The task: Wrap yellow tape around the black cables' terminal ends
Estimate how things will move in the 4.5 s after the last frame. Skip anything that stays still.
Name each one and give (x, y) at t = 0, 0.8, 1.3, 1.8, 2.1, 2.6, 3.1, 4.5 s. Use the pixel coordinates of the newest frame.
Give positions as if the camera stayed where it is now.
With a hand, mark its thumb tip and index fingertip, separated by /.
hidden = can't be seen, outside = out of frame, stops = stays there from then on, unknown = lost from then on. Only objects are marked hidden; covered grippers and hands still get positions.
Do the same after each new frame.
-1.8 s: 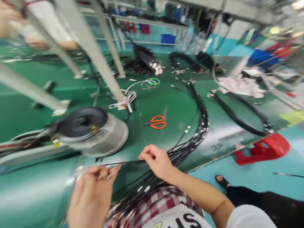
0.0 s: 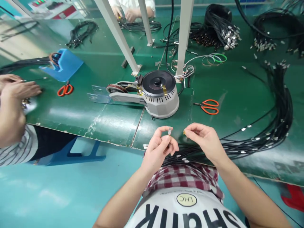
small piece of yellow tape: (184, 132) (172, 137) (173, 137) (171, 136) (171, 136) (171, 137) (170, 137) (172, 135)
left hand: (171, 135)/(172, 131) (173, 142)/(174, 133) (173, 141)/(174, 133) (171, 137)/(173, 135) (170, 138)/(172, 135) (174, 141)/(170, 144) (173, 140)/(170, 145) (174, 138)/(174, 144)
right hand: (184, 131)/(185, 134) (173, 138)/(175, 141) (174, 137)/(176, 141) (172, 138)/(174, 142) (174, 136)/(174, 140) (173, 136)/(173, 139) (171, 136)/(172, 139) (176, 135)/(175, 137)

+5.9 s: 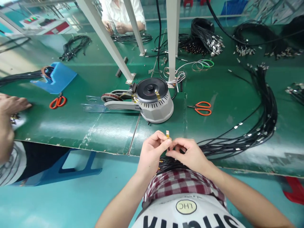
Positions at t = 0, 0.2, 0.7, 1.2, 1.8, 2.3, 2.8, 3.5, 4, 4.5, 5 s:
black cable with metal terminal: (170, 146) (173, 146) (169, 145) (157, 153) (154, 152) hidden hidden hidden hidden hidden hidden
black cable with metal terminal: hidden hidden hidden hidden hidden (158, 148) (161, 148) (163, 155) (164, 155) (169, 151) (169, 151)
small piece of yellow tape: (168, 136) (170, 134) (167, 136) (145, 152) (142, 152) hidden hidden hidden hidden hidden hidden
small piece of yellow tape: (158, 95) (158, 95) (158, 95) (158, 95) (158, 95) (158, 95) (158, 95) (158, 95) (158, 95) (170, 110) (180, 125)
left hand: (172, 140)/(167, 143) (174, 138)/(172, 136) (162, 134)/(166, 133) (143, 152)/(145, 152) (145, 161)/(146, 161) (150, 146)/(154, 142) (159, 144)/(167, 150) (158, 144)/(166, 145) (158, 141)/(165, 142) (156, 134)/(155, 132) (181, 127)/(179, 129)
right hand: (167, 154)/(170, 151) (169, 152)/(170, 152) (168, 151)/(169, 150) (162, 174)/(158, 173) (166, 155)/(168, 158) (169, 152)/(165, 152) (159, 138)/(159, 137) (159, 94)/(159, 91) (159, 90)/(160, 93) (169, 107)/(171, 111) (181, 126)/(179, 128)

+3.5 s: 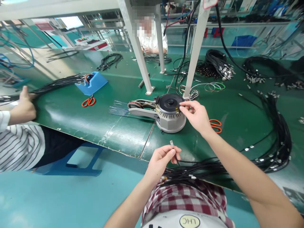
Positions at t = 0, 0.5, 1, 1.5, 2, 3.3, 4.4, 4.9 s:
small piece of yellow tape: (178, 109) (177, 109) (187, 122) (194, 137) (186, 131) (177, 117) stops
left hand: (176, 150)/(181, 152) (175, 147)/(180, 150) (173, 141)/(172, 139) (197, 138)/(194, 139) (190, 134)/(188, 136) (180, 120)/(180, 123) (178, 117)/(179, 119) (177, 117)/(179, 119)
right hand: (180, 108)/(180, 106) (180, 105)/(180, 108) (188, 120)/(189, 123) (196, 137)/(195, 139) (192, 128)/(192, 130) (180, 116)/(180, 117) (221, 128)/(218, 125) (216, 131)/(212, 127)

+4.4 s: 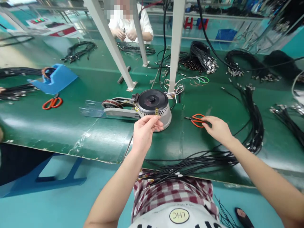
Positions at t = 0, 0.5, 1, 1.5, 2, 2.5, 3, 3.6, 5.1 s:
orange-handled scissors: (198, 120) (197, 122) (186, 119) (182, 133) (185, 141) (174, 141) (176, 131) (172, 127) (179, 124)
small piece of yellow tape: (158, 114) (158, 114) (158, 118) (165, 133) (163, 140) (161, 142) (158, 136) (159, 128) (153, 113)
left hand: (159, 117)/(161, 118) (158, 117)/(161, 118) (158, 118)/(160, 120) (167, 133)/(164, 139) (164, 139)/(162, 148) (161, 140)/(163, 147) (155, 137)/(161, 138) (159, 130)/(161, 132) (153, 115)/(156, 117)
right hand: (206, 124)/(203, 120) (201, 126)/(198, 122) (178, 128)/(183, 122) (172, 142)/(179, 134) (173, 149)/(179, 141) (166, 145)/(169, 143) (162, 136)/(169, 133) (162, 130)/(167, 129) (169, 129)/(179, 128)

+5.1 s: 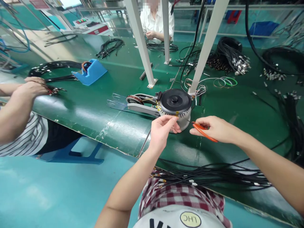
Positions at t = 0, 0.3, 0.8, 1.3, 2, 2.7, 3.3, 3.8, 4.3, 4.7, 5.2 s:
orange-handled scissors: (201, 130) (195, 124) (193, 120) (193, 120) (193, 119) (193, 119) (192, 120) (192, 122) (217, 136) (219, 138) (219, 138)
small piece of yellow tape: (177, 115) (177, 114) (177, 114) (178, 114) (178, 114) (178, 116) (178, 115) (178, 119) (173, 136) (175, 145) (175, 144)
left hand: (177, 117)/(178, 119) (178, 117)/(179, 119) (177, 117)/(178, 119) (177, 117)/(178, 120) (177, 117)/(178, 119) (178, 117)/(179, 119) (177, 117)/(179, 119) (177, 119)/(179, 121) (173, 138)/(175, 139) (176, 147)/(175, 146) (176, 147)/(176, 146)
right hand: (191, 134)/(202, 134) (187, 130)/(200, 128) (184, 127)/(197, 124) (184, 126)/(197, 123) (186, 126)/(193, 126) (186, 126)/(193, 125) (185, 127)/(194, 125) (187, 128)/(199, 123) (217, 132)/(214, 130) (177, 114)/(178, 113) (202, 106)/(202, 108)

